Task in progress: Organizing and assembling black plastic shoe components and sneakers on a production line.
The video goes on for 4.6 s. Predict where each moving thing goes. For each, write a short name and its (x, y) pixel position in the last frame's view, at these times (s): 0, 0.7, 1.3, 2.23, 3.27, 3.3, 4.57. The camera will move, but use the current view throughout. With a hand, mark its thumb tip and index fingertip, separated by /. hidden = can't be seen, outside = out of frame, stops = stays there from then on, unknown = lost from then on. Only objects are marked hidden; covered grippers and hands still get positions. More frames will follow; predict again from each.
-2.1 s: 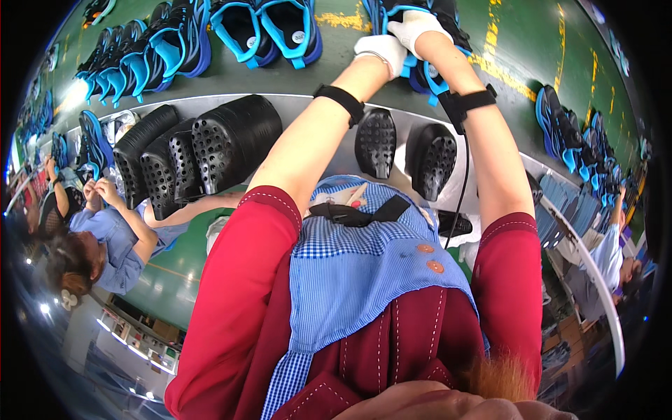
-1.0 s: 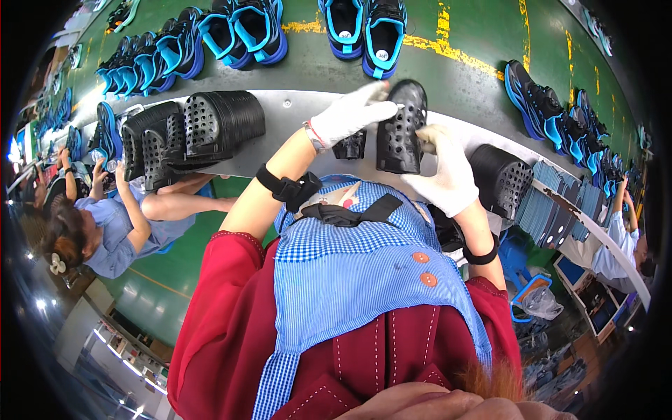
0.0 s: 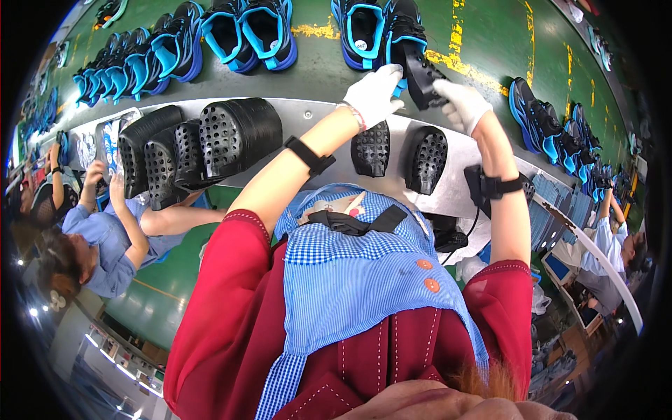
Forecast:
black and blue sneaker: (405, 37) (399, 32) (385, 33) (373, 33) (371, 40) (374, 39) (342, 34)
black and blue sneaker: (525, 113) (525, 113) (525, 113) (510, 104) (441, 61) stops
black and blue sneaker: (548, 128) (548, 128) (544, 117) (535, 113) (453, 62) stops
black perforated plastic shoe insert: (371, 148) (371, 148) (371, 148) (371, 148) (372, 137) (372, 138) (385, 116)
left hand: (403, 100)/(402, 72) (405, 84)/(405, 78) (387, 81)/(377, 72) (370, 85)/(370, 77) (374, 76)/(376, 55) (376, 74)/(379, 50) (396, 82)/(395, 76)
right hand: (436, 83)/(438, 102) (384, 45)/(389, 51) (559, 78)/(557, 79) (532, 131)/(537, 129) (387, 156)/(393, 134) (380, 166)/(383, 139) (390, 153)/(407, 128)

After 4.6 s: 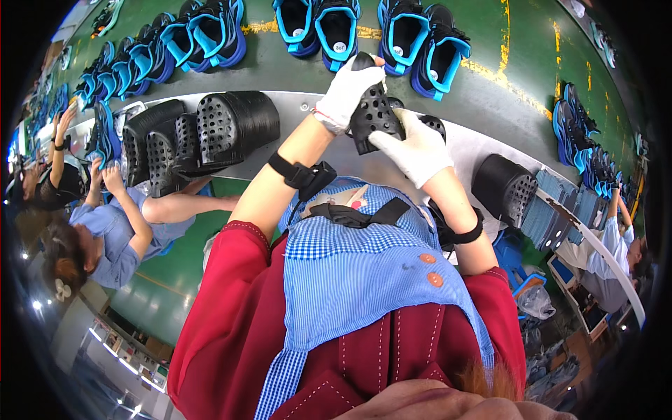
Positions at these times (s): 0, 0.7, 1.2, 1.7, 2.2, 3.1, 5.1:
black and blue sneaker: (402, 35) (391, 14) (388, 24) (382, 34) (313, 23) stops
black and blue sneaker: (440, 52) (440, 52) (440, 52) (440, 52) (440, 52) (440, 52) (380, 27)
black perforated plastic shoe insert: (433, 128) (433, 128) (433, 128) (433, 128) (429, 152) (405, 87) hidden
black perforated plastic shoe insert: hidden (375, 122) (375, 122) (375, 122) (370, 125) (364, 137) (364, 137)
left hand: (380, 70)/(381, 65) (397, 71)/(400, 52) (393, 65)/(391, 66) (381, 60)/(386, 47) (377, 157)/(374, 125) (400, 80)/(411, 73) (375, 80)/(370, 65)
right hand: (373, 139)/(393, 115) (401, 29)/(410, 36) (392, 22)/(395, 24) (420, 126)/(425, 109) (423, 186)/(434, 158) (400, 128)/(422, 122) (551, 72)/(550, 69)

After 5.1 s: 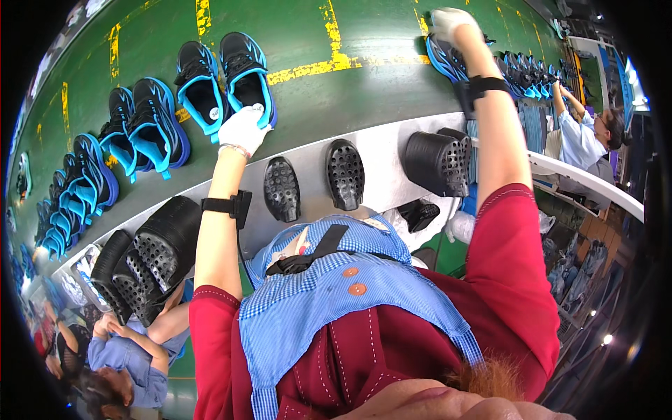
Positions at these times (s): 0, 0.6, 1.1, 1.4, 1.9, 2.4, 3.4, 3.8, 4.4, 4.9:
black and blue sneaker: (247, 79) (242, 80) (235, 87) (228, 97) (196, 133) stops
black and blue sneaker: (445, 58) (454, 69) (384, 58) (309, 72) (289, 91) (289, 91) (270, 71) (270, 71) (272, 80) (246, 95)
black and blue sneaker: hidden (458, 34) (410, 39) (335, 38) (299, 68) stops
black perforated plastic shoe insert: (281, 189) (281, 189) (281, 189) (281, 189) (285, 184) (306, 167) (312, 117) hidden hidden hidden
left hand: (268, 131)/(257, 117) (262, 139)/(255, 119) (260, 139)/(250, 122) (253, 127)/(248, 108) (285, 219)/(287, 184) (300, 204)/(264, 154) (291, 105)/(285, 104) (301, 120)/(292, 110) (293, 117)/(292, 116) (260, 130)/(260, 124)
right hand: (436, 22)/(434, 18) (486, 76)/(478, 61) (417, 46)/(421, 47) (338, 57)/(346, 53) (319, 155)/(324, 143) (323, 169)/(303, 161) (319, 132)/(336, 128) (277, 85)/(293, 83) (268, 81)/(273, 79) (354, 185)/(357, 162)

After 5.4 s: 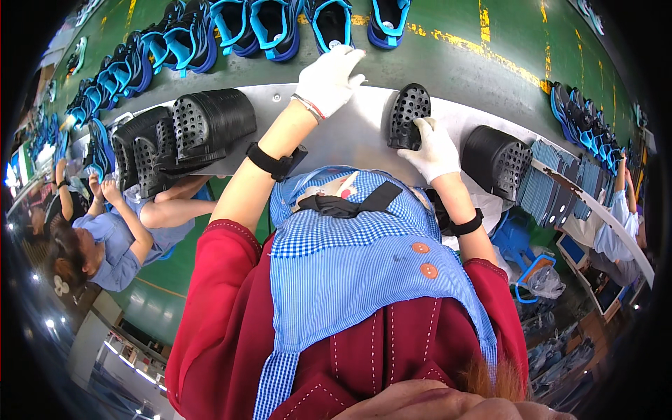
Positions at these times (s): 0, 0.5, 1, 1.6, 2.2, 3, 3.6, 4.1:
black and blue sneaker: (331, 23) (310, 19) stops
black and blue sneaker: (388, 21) (388, 21) (388, 21) (377, 9) outside (346, 29) (325, 21) outside
black perforated plastic shoe insert: (410, 117) (383, 88) (375, 50) (397, 22) hidden hidden hidden hidden
stack of black perforated shoe inserts: hidden hidden (410, 124) (410, 124) (410, 124) (410, 124) (406, 117) (412, 78)
left hand: (359, 77)/(361, 51) (381, 68)/(402, 75) (363, 33)/(378, 37) outside (383, 44)/(384, 33) (351, 72)/(344, 61) (330, 54)/(324, 49) (318, 23)/(314, 2)
right hand: (406, 153)/(419, 123) (401, 142)/(411, 95) (382, 75)/(399, 76) (399, 18)/(413, 37) (364, 5)/(377, 10) (390, 48)/(399, 36) (405, 138)/(422, 114) (417, 86)/(425, 63)

